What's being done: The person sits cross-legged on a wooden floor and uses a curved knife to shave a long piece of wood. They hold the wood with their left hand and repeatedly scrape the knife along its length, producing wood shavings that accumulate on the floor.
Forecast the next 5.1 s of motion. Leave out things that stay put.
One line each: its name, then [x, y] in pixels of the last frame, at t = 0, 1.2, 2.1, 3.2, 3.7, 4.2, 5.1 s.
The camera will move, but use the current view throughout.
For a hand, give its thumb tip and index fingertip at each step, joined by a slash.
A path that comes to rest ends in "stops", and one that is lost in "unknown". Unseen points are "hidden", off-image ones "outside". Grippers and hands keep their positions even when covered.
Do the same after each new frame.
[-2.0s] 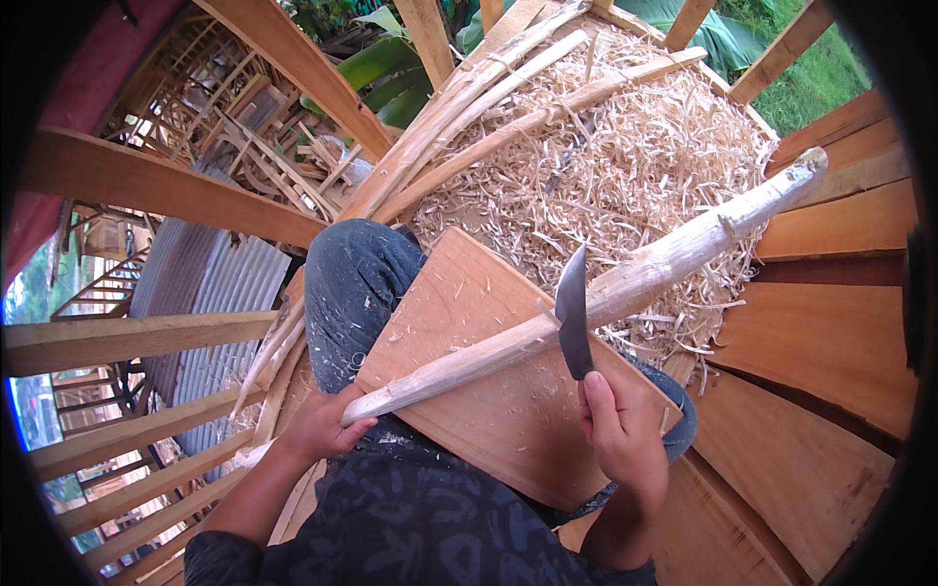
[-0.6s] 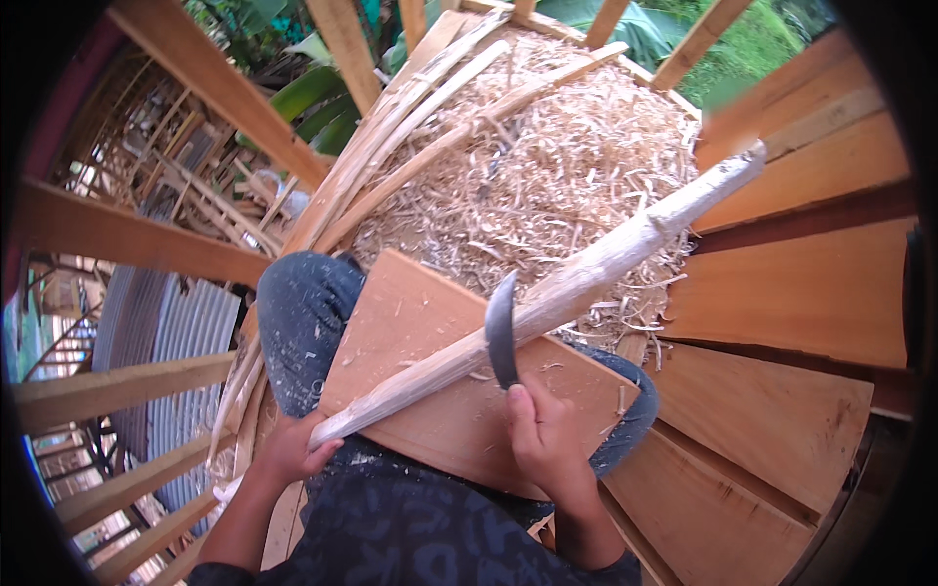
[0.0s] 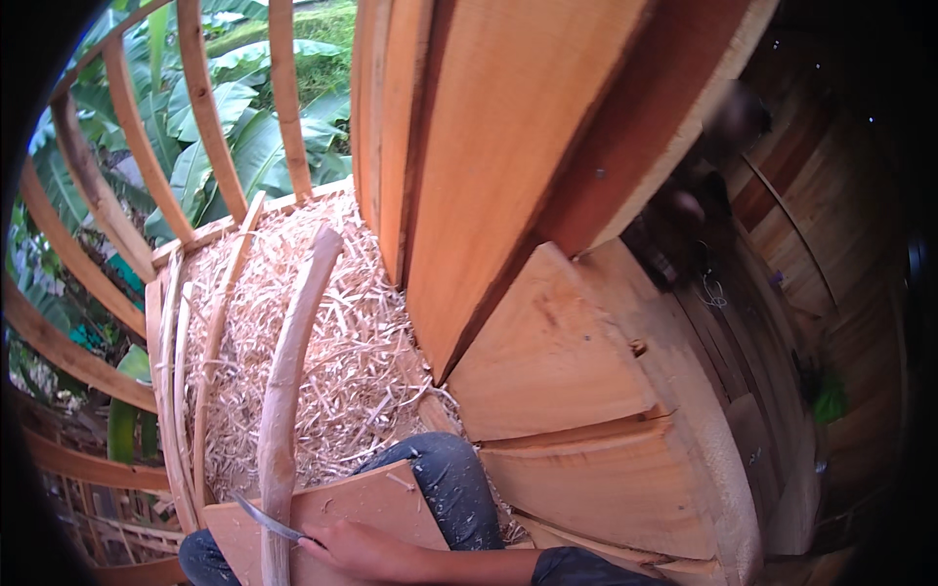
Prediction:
long pale wooden stick: [280, 410] [300, 420] [278, 430] [300, 431] [297, 437] [301, 433] [309, 425]
curved knife: [278, 527] [273, 491] [285, 585] [301, 547] [302, 537] [301, 548] [318, 498]
right hand: [307, 540]/[315, 539] [304, 517]/[314, 519] outside/[319, 582] [324, 554]/[357, 541] [325, 546]/[358, 532] [325, 554]/[360, 541] [342, 512]/[376, 506]

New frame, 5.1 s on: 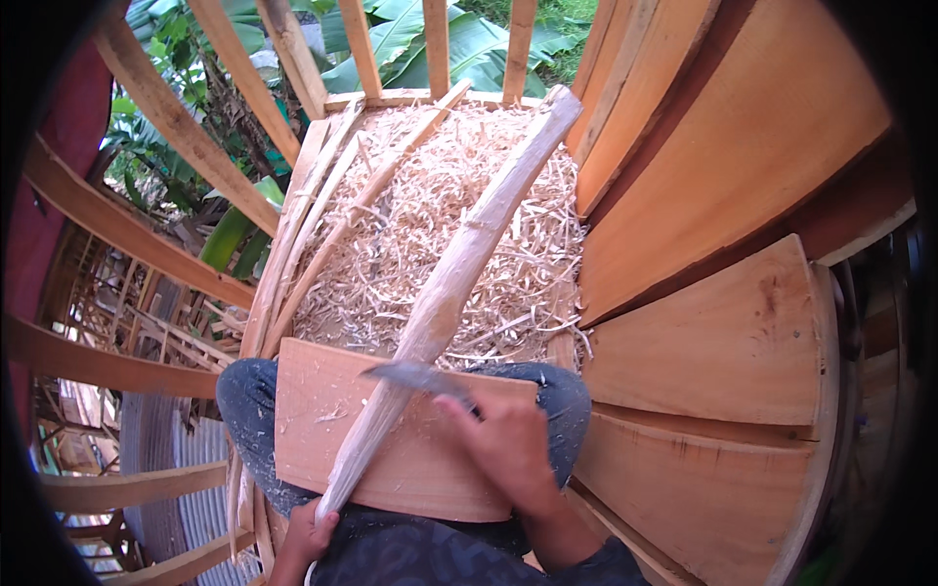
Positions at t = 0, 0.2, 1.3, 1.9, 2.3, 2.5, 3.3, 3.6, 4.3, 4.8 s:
long pale wooden stick: [437, 308] [431, 315] [445, 307] [452, 315] [465, 324] [489, 339] [531, 364] [523, 367] [508, 354] [499, 340]
curved knife: [425, 379] [387, 418] [375, 435] [406, 420] [433, 411] [443, 434] [537, 372] [471, 430] [439, 434] [576, 345]
left hand: [334, 514]/[333, 513] [335, 511]/[331, 519] [339, 511]/[335, 513] [340, 508]/[333, 525] [357, 514]/[351, 533] [363, 518]/[357, 530] [368, 524]/[369, 523] [368, 525]/[367, 524] [361, 520]/[358, 530] [357, 517]/[353, 534]
right hand: [445, 405]/[476, 414] [409, 436]/[443, 435] [394, 454]/[424, 449] [417, 441]/[446, 437] [437, 439]/[468, 443] [440, 449]/[479, 459] [514, 400]/[551, 420] [452, 449]/[504, 458] [436, 445]/[491, 451] [543, 374]/[578, 406]

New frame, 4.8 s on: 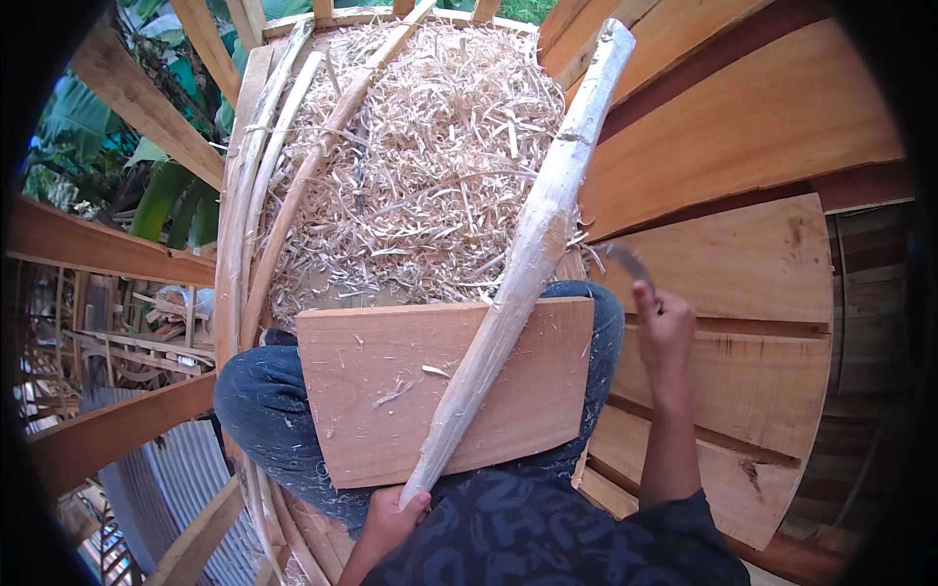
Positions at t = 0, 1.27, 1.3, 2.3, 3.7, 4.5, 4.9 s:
long pale wooden stick: [528, 264] [497, 252] [495, 251] [564, 288] [504, 254] [526, 246] [532, 243]
curved knife: [632, 264] [575, 323] [575, 322] [670, 217] [517, 319] [555, 296] [601, 280]
left hand: [425, 492]/[422, 512] [424, 488]/[419, 505] [424, 487]/[419, 504] [440, 497]/[435, 495] [429, 489]/[415, 483] [431, 472]/[417, 475] [423, 476]/[410, 479]
right hand: [615, 294]/[631, 320] [580, 337]/[599, 359] [580, 338]/[599, 359] [651, 242]/[659, 288] [548, 324]/[576, 335] [550, 333]/[581, 343] [593, 309]/[606, 327]

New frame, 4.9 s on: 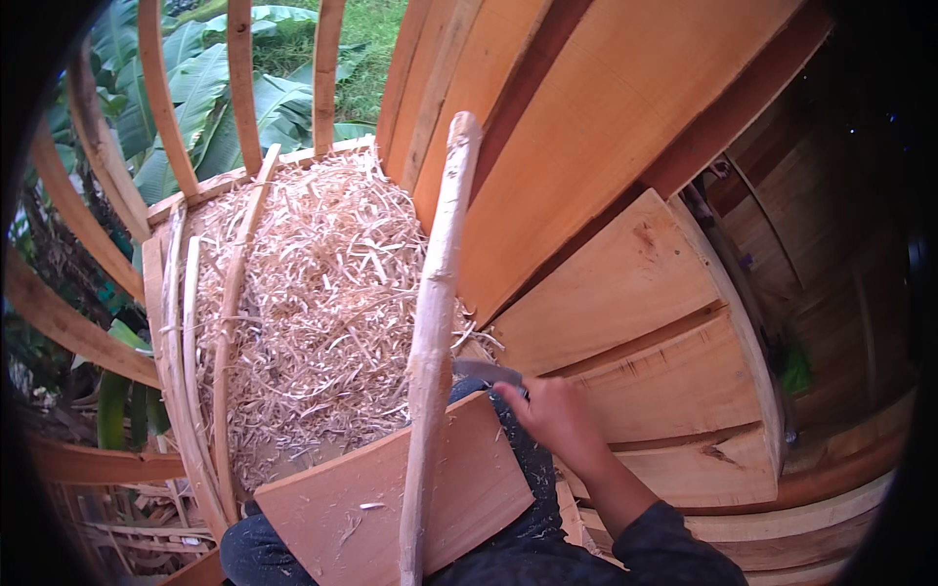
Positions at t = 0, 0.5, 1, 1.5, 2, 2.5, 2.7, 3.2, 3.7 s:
long pale wooden stick: [429, 359] [371, 384] [390, 405] [402, 408] [435, 410] [450, 391] [459, 382] [448, 382] [427, 383]
curved knife: [491, 374] [475, 459] [417, 562] [432, 468] [437, 500] [439, 467] [460, 438] [448, 447] [432, 441]
left hand: [419, 581]/outside outside outside outside outside outside stops
right hand: [491, 403]/[515, 408] [497, 511]/[496, 514] [458, 547]/[452, 541] [468, 518]/[469, 512] [476, 510]/[476, 504] [478, 519]/[466, 504] [488, 512]/[470, 497] [482, 498]/[474, 482] [457, 486]/[454, 465]

